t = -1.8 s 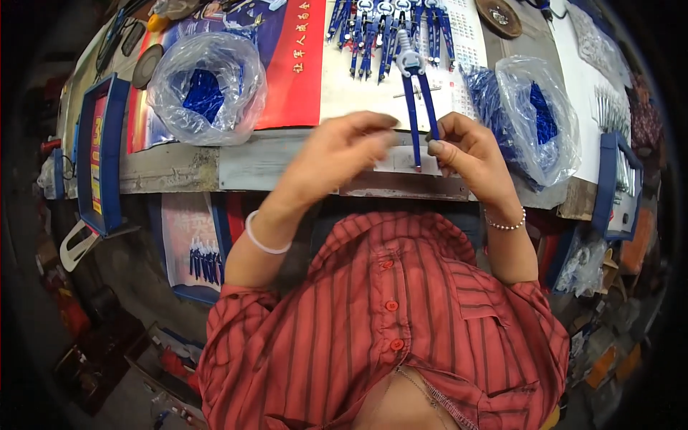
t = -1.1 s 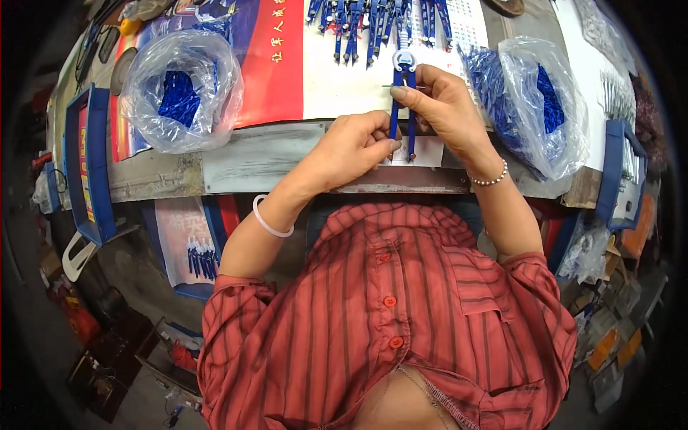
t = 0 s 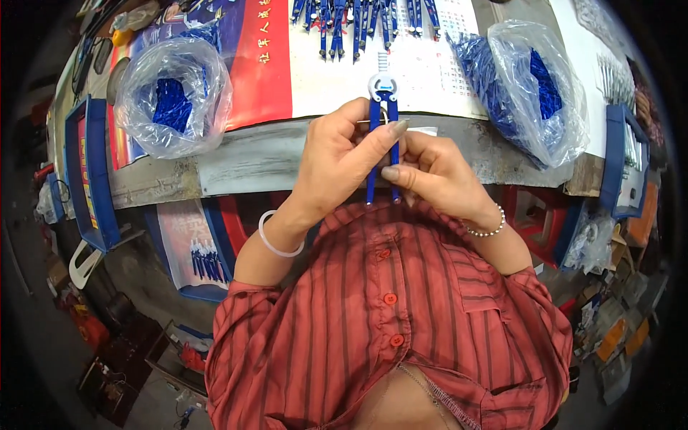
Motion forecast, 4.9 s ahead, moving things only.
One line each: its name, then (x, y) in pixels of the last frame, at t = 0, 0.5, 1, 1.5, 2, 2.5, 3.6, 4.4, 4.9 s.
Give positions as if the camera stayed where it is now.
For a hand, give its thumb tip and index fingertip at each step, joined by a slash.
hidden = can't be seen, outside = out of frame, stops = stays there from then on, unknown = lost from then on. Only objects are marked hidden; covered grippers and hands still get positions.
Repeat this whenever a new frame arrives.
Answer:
blue drawing compass: (384, 131) (397, 103) (395, 94) stops
left hand: (395, 124)/(386, 128) (382, 101)/(383, 131) (391, 137)/(385, 134) stops
right hand: (385, 174)/(381, 167) (395, 136)/(389, 134) (386, 77)/(389, 90) (385, 79)/(387, 84) (385, 82)/(389, 86) (385, 73)/(398, 94) (387, 70)/(393, 90) (388, 77)/(386, 84) (386, 78)/(394, 92)

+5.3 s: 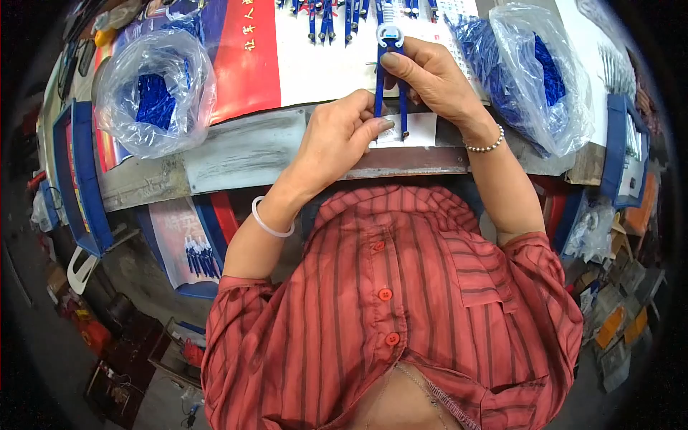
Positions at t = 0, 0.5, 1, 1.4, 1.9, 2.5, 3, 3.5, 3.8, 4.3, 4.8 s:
blue drawing compass: (391, 78) (391, 79) (390, 77) (378, 89) (356, 161) (233, 225) (202, 256) hidden hidden hidden hidden
blue drawing compass: hidden hidden hidden hidden hidden hidden hidden hidden hidden (316, 1) (358, 155)
left hand: (385, 123)/(376, 115) (383, 124)/(375, 115) (384, 125)/(373, 115) (378, 152)/(375, 143) (349, 207)/(353, 209) (231, 242)/(224, 242) (214, 262)/(212, 261) (221, 235)/(213, 225) (363, 187)/(352, 149) (349, 185)/(346, 157) (379, 170)/(375, 118)
right hand: (381, 58)/(391, 79) (383, 63)/(382, 73) (382, 62)/(382, 74) (395, 122)/(391, 102) (369, 211)/(370, 201) (294, 222)/(292, 207) (295, 223)/(294, 212) (409, 109)/(409, 95) (383, 4)/outside (335, 8)/(335, 4) (409, 158)/(409, 130)

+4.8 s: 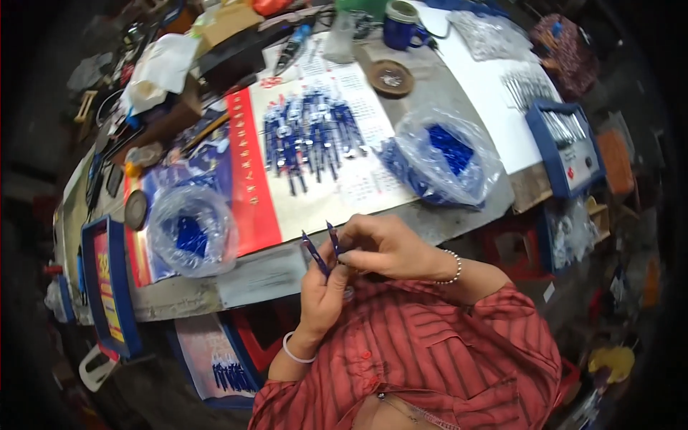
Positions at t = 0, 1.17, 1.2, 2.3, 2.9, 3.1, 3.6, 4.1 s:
blue drawing compass: (331, 261) (348, 264) (351, 262) (359, 257) (347, 256) stops
small blue plastic strip: hidden hidden hidden (380, 240) (372, 246) (375, 251) (376, 251) (368, 250)
left hand: (346, 268)/(339, 238) (358, 274)/(359, 254) (361, 271)/(363, 251) (373, 268)/(364, 242) (361, 263)/(352, 241) (358, 264)/(348, 242) (342, 259)/(351, 244) (351, 262)/(356, 248)
right hand: (355, 253)/(352, 239) (448, 154)/(444, 146) (447, 156)/(443, 148) (382, 226)/(379, 223) (371, 246)/(368, 235) (373, 257)/(373, 248) (374, 256)/(367, 244) (366, 246)/(361, 241)

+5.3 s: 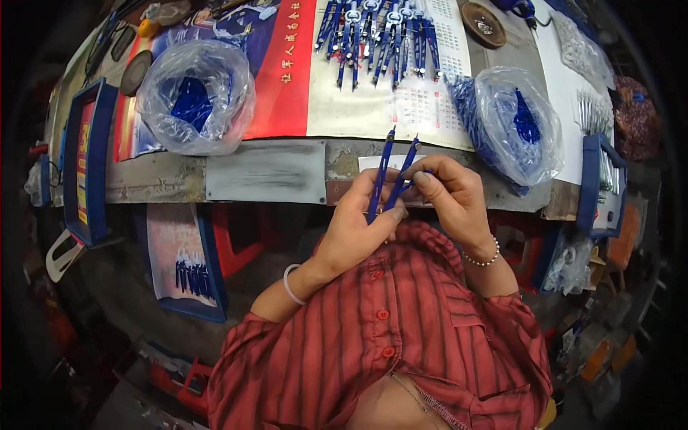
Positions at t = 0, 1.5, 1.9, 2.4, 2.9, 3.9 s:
blue drawing compass: (387, 191) (380, 192) (366, 209) (302, 216) (303, 211) (349, 192)
small blue plastic strip: (406, 186) (399, 167) hidden hidden hidden hidden
left hand: (399, 211)/(397, 177) (387, 203)/(387, 189) (357, 197)/(387, 213) (291, 210)/(306, 216) (296, 208)/(311, 213) (339, 197)/(349, 190)
right hand: (419, 176)/(409, 175) (396, 172)/(412, 142) (380, 184)/(375, 173) (242, 83)/(244, 84) (254, 88)/(252, 84) (395, 153)/(391, 131)

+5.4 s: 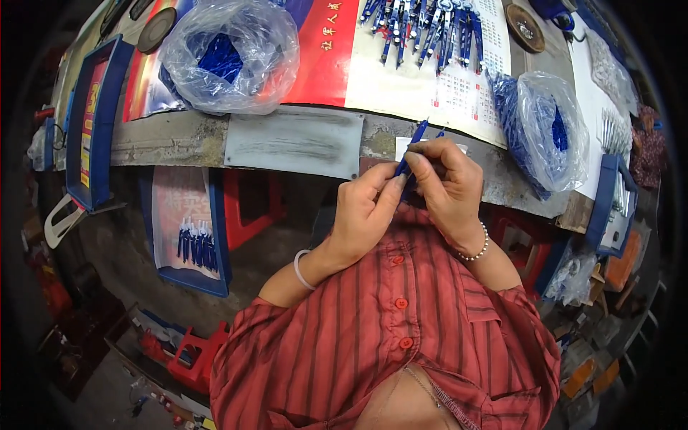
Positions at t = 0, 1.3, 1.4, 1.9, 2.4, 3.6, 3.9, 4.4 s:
blue drawing compass: (409, 174) (429, 179) (432, 179) (418, 175) (425, 179) (434, 156) stops
small blue plastic strip: (411, 149) (434, 147) (437, 147) hidden hidden hidden hidden hidden
left hand: (400, 181)/(406, 168) (416, 181)/(418, 195) (418, 181)/(420, 195) (413, 175)/(414, 185) (428, 181)/(429, 173) (447, 170)/(441, 145) (437, 160)/(438, 146) (420, 149)/(433, 144)
right hand: (414, 160)/(419, 146) (430, 152)/(429, 166) (435, 147)/(433, 160) (508, 145)/(502, 135) (548, 132)/(553, 128) (460, 181)/(460, 157) (464, 171)/(459, 163) (454, 192)/(449, 161)

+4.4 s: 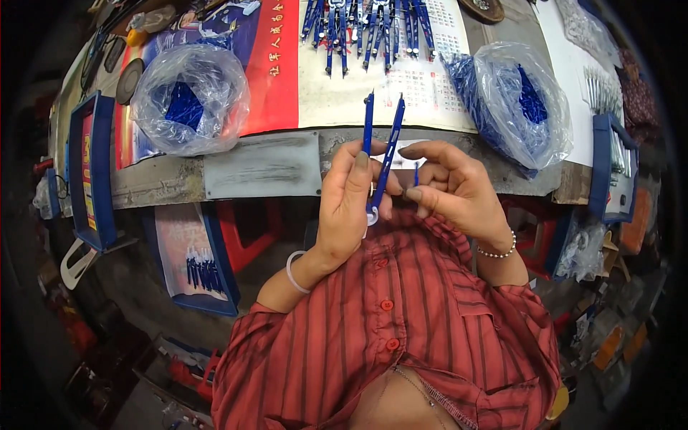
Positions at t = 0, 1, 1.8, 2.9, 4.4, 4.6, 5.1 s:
blue drawing compass: (377, 159) (386, 173) (370, 174) (381, 187) (312, 191) (314, 193) (314, 185)
small blue plastic strip: (416, 177) (405, 154) hidden hidden hidden hidden hidden
small blue plastic strip: hidden hidden hidden hidden hidden (184, 99) (294, 113)
left hand: (363, 158)/(383, 149) (394, 184)/(396, 178) (366, 176)/(383, 172) (383, 175)/(387, 179) (302, 200)/(312, 200) (303, 201)/(312, 200) (306, 193)/(312, 193)
right hand: (413, 193)/(405, 162) (403, 151)/(400, 137) (373, 151)/(370, 154) (505, 143)/(506, 134) (179, 90)/(188, 92) (181, 94)/(191, 98) (283, 110)/(279, 110)

